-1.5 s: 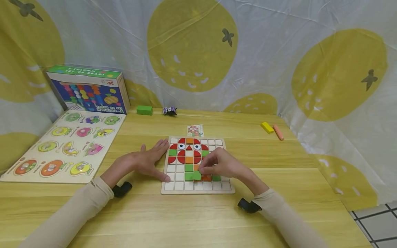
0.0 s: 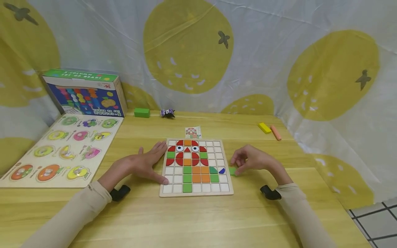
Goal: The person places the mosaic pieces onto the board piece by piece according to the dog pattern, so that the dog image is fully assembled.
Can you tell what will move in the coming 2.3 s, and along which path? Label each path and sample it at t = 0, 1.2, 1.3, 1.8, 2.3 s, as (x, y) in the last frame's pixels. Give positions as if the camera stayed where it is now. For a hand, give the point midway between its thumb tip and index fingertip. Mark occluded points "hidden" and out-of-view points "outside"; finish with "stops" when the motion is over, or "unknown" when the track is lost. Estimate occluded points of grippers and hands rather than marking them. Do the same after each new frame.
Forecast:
green square mosaic tile: (233, 171) (234, 171) (233, 171) (229, 173) (217, 185)
right hand: (229, 170) (233, 173) (233, 172) (227, 173) (215, 183)

